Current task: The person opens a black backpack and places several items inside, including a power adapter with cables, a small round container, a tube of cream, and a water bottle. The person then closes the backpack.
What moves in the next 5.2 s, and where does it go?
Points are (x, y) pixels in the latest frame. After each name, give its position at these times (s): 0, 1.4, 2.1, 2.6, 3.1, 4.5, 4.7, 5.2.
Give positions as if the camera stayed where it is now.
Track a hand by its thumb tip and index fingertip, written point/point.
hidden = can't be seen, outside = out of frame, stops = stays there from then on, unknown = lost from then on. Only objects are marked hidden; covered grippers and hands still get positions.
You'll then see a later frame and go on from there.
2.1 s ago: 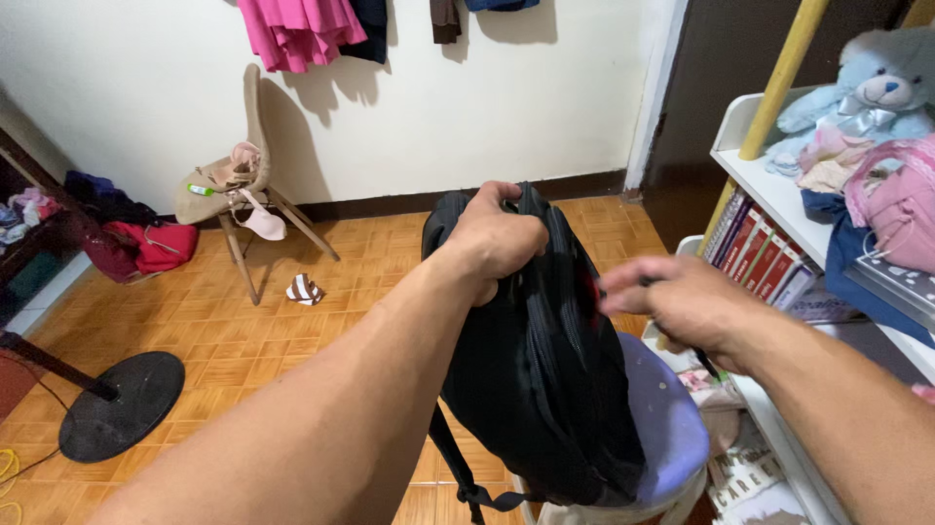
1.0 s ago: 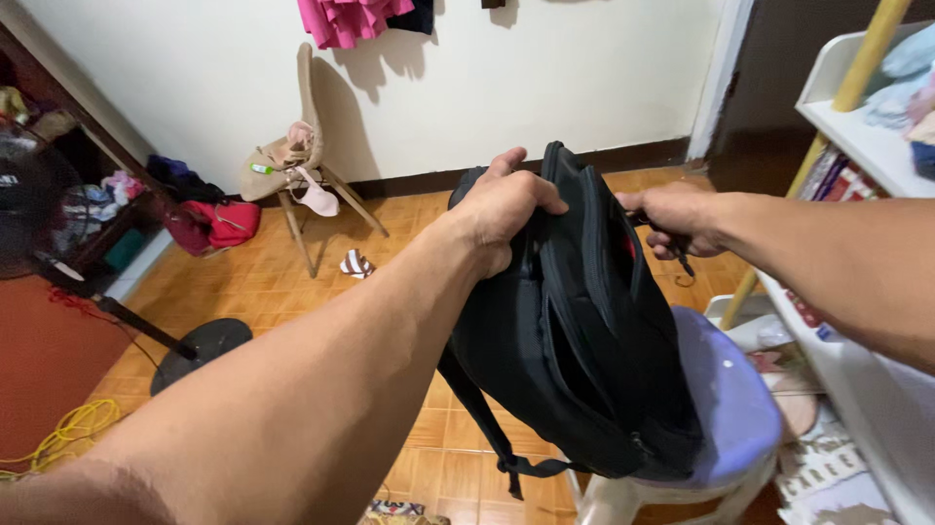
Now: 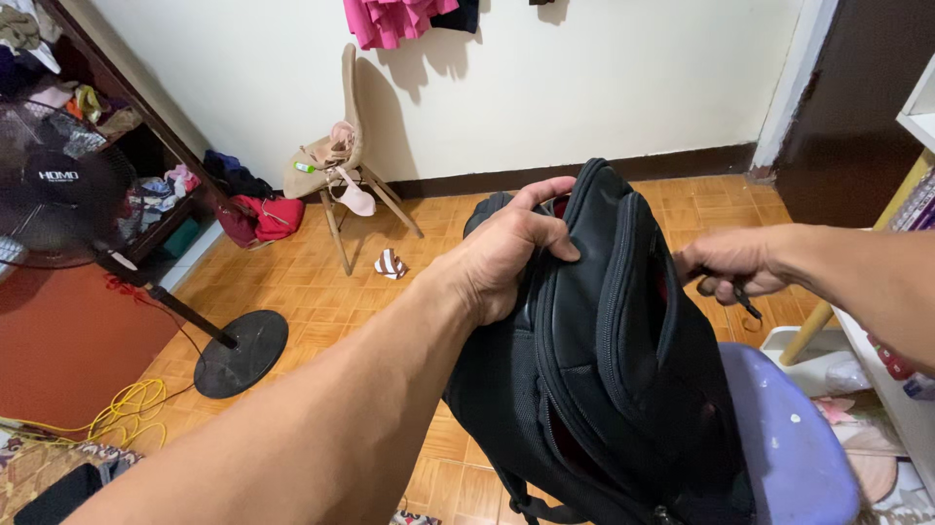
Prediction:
black backpack with red lining: (606, 357) (604, 359) (599, 382) (584, 361) (610, 377) (621, 361) stops
keys on a black strap: (735, 289) (718, 289) (595, 296) (641, 464) (804, 333) (818, 301) (790, 300) (762, 316)
left hand: (565, 251)/(577, 182) (585, 212)/(594, 233) (587, 202)/(568, 206) (588, 204)/(583, 204) (588, 209)/(597, 214) (588, 210)/(595, 214) (590, 211)/(589, 217) (590, 211)/(587, 219)
right hand: (669, 269)/(677, 278) (681, 245)/(675, 257) (614, 282)/(607, 295) (641, 485)/(661, 471) (783, 404)/(749, 364) (825, 329)/(780, 297) (773, 332)/(740, 299) (762, 312)/(752, 298)

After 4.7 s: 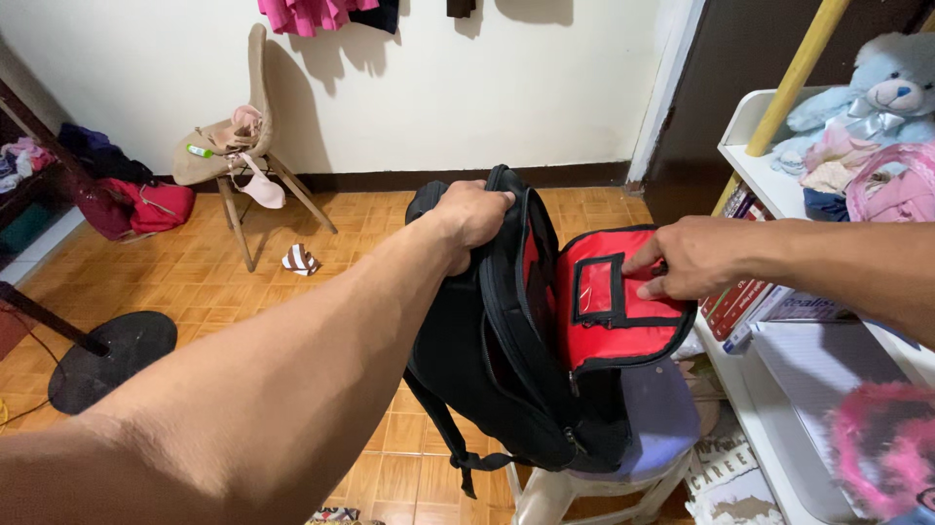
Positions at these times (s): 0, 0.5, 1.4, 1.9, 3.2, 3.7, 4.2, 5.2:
black backpack with red lining: (533, 328) (533, 327) (530, 330) (533, 334) (558, 331) (589, 319) (688, 306) (664, 334)
keys on a black strap: (657, 270) (639, 285) (617, 289) (588, 291) (629, 293) hidden hidden hidden
left hand: (511, 192)/(510, 199) (511, 191)/(508, 200) (509, 196)/(509, 205) (518, 195)/(523, 204) (573, 188)/(553, 199) (595, 163)/(600, 169) (699, 96)/(692, 112) (624, 163)/(629, 136)
right hand: (646, 296)/(625, 273) (639, 283)/(633, 273) (609, 258)/(609, 266) (589, 271)/(590, 273) (672, 243)/(674, 228) (710, 248)/(723, 219) (882, 244)/(898, 218) (820, 283)/(828, 289)

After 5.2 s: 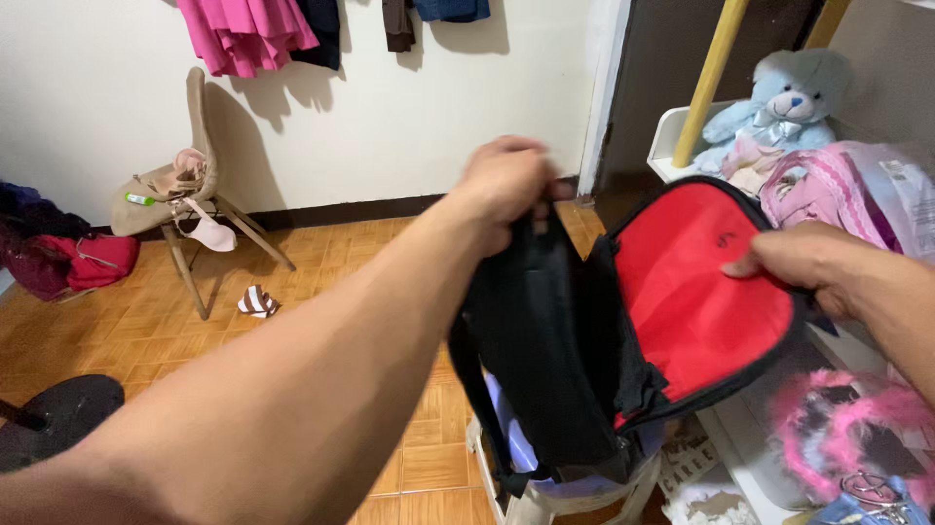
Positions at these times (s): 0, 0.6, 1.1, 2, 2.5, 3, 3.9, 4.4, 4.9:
black backpack with red lining: (606, 328) (594, 295) (606, 320) (583, 375) (589, 378) outside stops
left hand: (545, 175)/(548, 150) (408, 261)/(405, 251) (449, 382)/(459, 387) (470, 428)/(468, 429) (495, 407)/(489, 403) (763, 386)/(780, 388) outside outside outside
right hand: (732, 266)/(741, 270) (701, 158)/(722, 151) (653, 178)/(661, 149) (527, 468)/(517, 420) (565, 457)/(558, 411) (780, 458)/(755, 409) unknown

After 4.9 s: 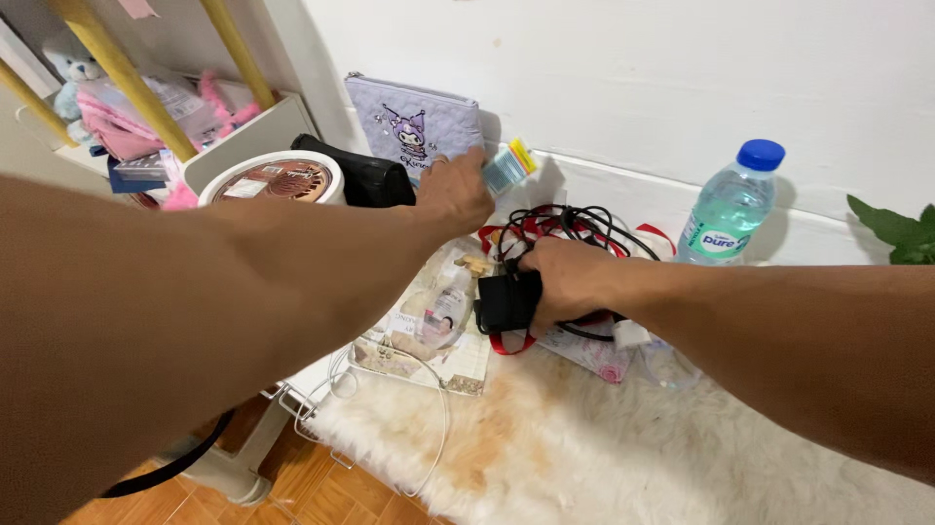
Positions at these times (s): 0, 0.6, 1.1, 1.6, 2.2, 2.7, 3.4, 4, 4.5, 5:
tube of cream with yellow end: (505, 168) (496, 201) stops
black power adapter with cables: (511, 299) (503, 230) (426, 203) (409, 225) (299, 264) (362, 329) (348, 355) (417, 404) (550, 465) outside
left hand: (479, 194)/(481, 172) (464, 205)/(458, 211) (435, 166)/(431, 166) (409, 163)/(415, 169) (294, 143)/(313, 164) (356, 261)/(364, 263) (335, 288)/(350, 283) (387, 286)/(411, 291) (461, 342)/(459, 341) (667, 362)/(631, 367)
right hand: (545, 336)/(532, 285) (528, 280)/(528, 212) (507, 244)/(533, 191) (535, 298)/(524, 294) (655, 214)/(653, 250) (522, 300)/(542, 254) (526, 271)/(540, 243) (588, 76)/(592, 84) (659, 254)/(646, 287) (645, 318)/(627, 353)

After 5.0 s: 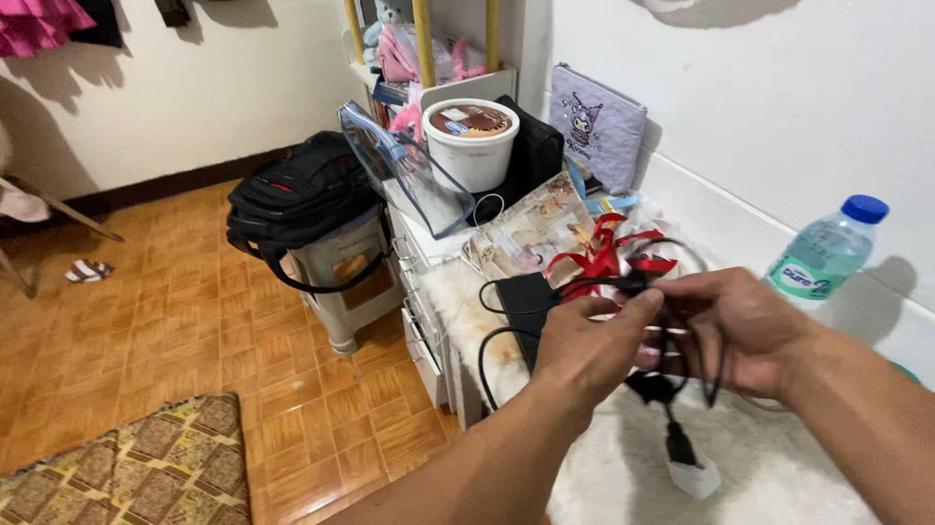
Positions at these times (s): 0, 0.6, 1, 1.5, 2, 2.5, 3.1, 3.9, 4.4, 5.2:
black power adapter with cables: (533, 314) (554, 346) (549, 334) (536, 318) (526, 346) (505, 321) (519, 336) (524, 345) (526, 340) (529, 339)
left hand: (652, 298)/(631, 313) (542, 284)/(559, 291) (521, 270)/(536, 280) (413, 257)/(399, 283) (394, 331)/(408, 353) (434, 325)/(443, 335) (447, 316)/(445, 312) (484, 310)/(477, 299) (480, 297)/(483, 292) (487, 312)/(469, 303)
right hand: (658, 280)/(633, 300) (624, 303)/(634, 296) (669, 312)/(658, 346) (658, 345)/(673, 369) (494, 320)/(492, 323) (463, 337)/(463, 341) (464, 308)/(463, 329) (485, 290)/(481, 305) (504, 291)/(485, 300) (499, 280)/(490, 291)

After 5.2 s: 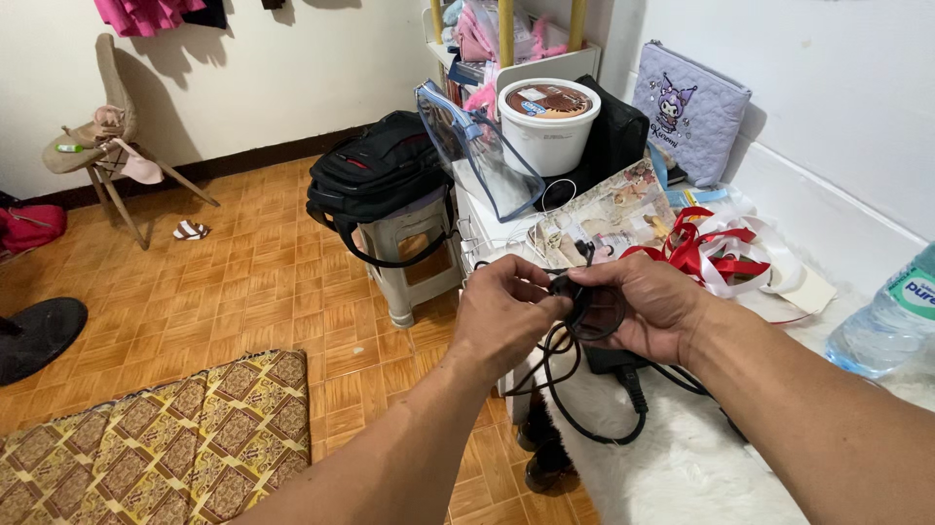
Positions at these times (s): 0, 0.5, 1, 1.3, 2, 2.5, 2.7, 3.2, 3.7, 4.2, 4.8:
black power adapter with cables: (606, 338) (606, 341) (604, 335) (606, 334) (606, 335) (603, 340) (613, 340) (608, 333) (607, 318) (595, 316) (598, 313)
left hand: (563, 304)/(545, 293) (570, 296)/(555, 301) (529, 272)/(547, 280) (516, 265)/(547, 266) (547, 279)/(551, 291) (539, 282)/(548, 294) (566, 307)/(553, 298) (559, 294)/(567, 284) (487, 278)/(499, 279) (432, 255)/(438, 247) (435, 224)/(442, 240)
right hand: (578, 273)/(566, 283) (588, 267)/(556, 285) (586, 279)/(567, 275) (584, 260)/(572, 257) (579, 275)/(568, 287) (574, 306)/(581, 309) (573, 291)/(576, 307) (583, 303)/(587, 316) (628, 279)/(621, 276) (437, 462)/(444, 480) (756, 295)/(748, 299)

